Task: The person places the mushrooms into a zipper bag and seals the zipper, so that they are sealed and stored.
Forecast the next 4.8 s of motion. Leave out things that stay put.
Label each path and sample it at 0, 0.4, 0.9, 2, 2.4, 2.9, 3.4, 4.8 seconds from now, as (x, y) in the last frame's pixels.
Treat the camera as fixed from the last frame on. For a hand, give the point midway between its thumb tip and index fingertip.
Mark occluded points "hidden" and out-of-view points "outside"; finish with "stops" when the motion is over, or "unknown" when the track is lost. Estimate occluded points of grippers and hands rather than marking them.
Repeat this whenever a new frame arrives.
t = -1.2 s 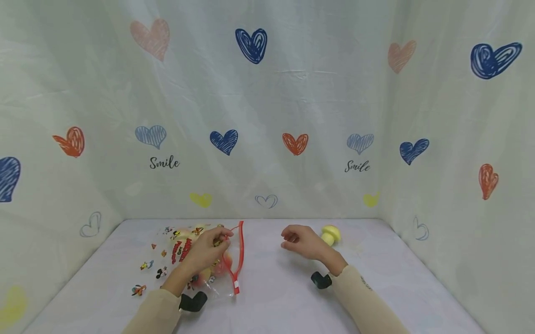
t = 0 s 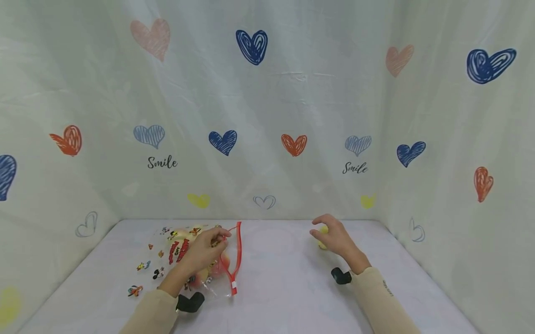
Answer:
right hand: (310, 230) (315, 229) (318, 230) (321, 236) (321, 237) (321, 237) (321, 237) (314, 238)

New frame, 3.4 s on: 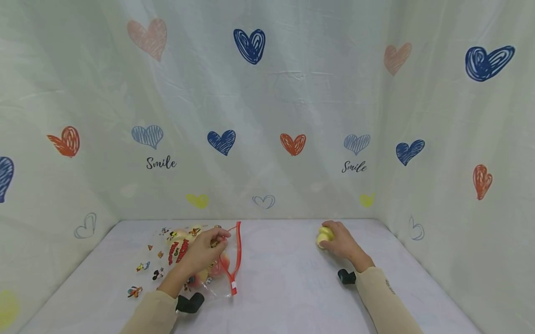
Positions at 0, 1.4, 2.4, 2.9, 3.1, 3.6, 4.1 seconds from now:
yellow toy mushroom: (324, 238) (319, 237) (302, 241) (292, 245) (288, 246) (281, 251) (270, 256)
right hand: (320, 236) (314, 237) (296, 243) (285, 248) (281, 249) (274, 254) (262, 259)

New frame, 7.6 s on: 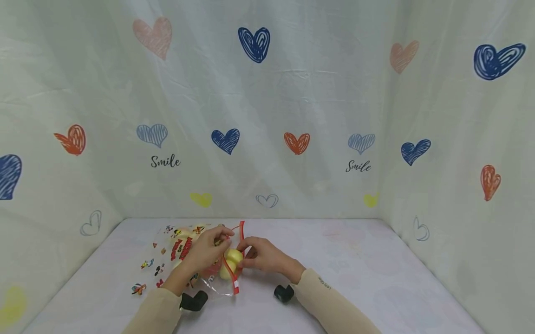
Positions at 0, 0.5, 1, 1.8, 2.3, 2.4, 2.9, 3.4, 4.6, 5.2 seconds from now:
yellow toy mushroom: (232, 263) (229, 264) (225, 265) (221, 265) stops
left hand: (229, 242) (229, 241) (229, 242) (228, 240) (228, 240) (228, 240) (229, 240) (231, 242) (224, 249) (222, 275)
right hand: (234, 262) (234, 261) (230, 261) (227, 261) (227, 262) (227, 262) (234, 256) (240, 258) (249, 263) (247, 269)

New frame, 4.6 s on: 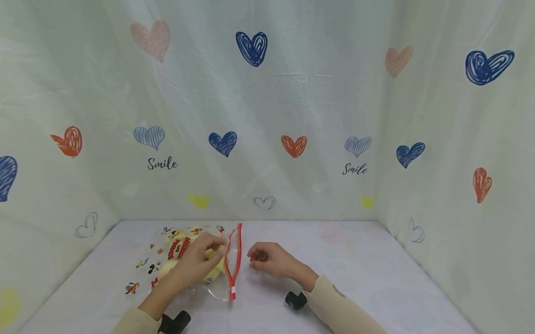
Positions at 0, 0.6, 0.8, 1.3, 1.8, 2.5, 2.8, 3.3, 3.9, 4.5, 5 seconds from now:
left hand: (221, 251) (219, 277) (219, 286) (224, 304) (226, 315) (226, 301) (228, 295) (228, 289) (226, 284) stops
right hand: (246, 265) (244, 271) (243, 275) (239, 280) (236, 283) (231, 281) (230, 280) (228, 282) (226, 279) (225, 279) (222, 277)

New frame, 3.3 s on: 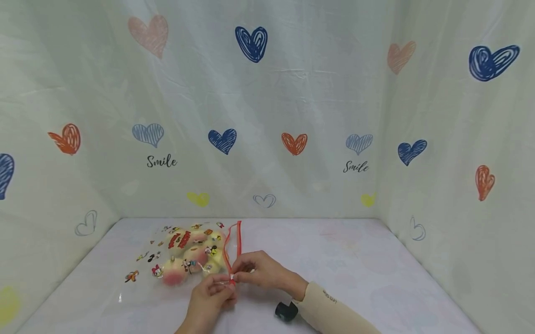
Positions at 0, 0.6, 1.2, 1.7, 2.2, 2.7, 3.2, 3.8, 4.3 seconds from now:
left hand: (229, 287) (227, 282) (224, 282) stops
right hand: (229, 280) (226, 277) (225, 277) (222, 275) (222, 276) (224, 273) stops

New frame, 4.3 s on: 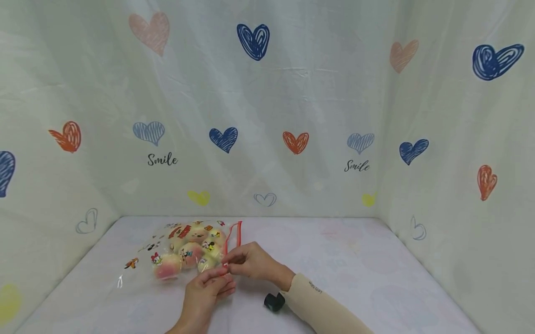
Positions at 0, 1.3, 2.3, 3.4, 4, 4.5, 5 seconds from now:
yellow toy mushroom: (208, 262) (209, 253) stops
right hand: (222, 269) (224, 258) (225, 253) (229, 242) (230, 238) (231, 233) (236, 230)

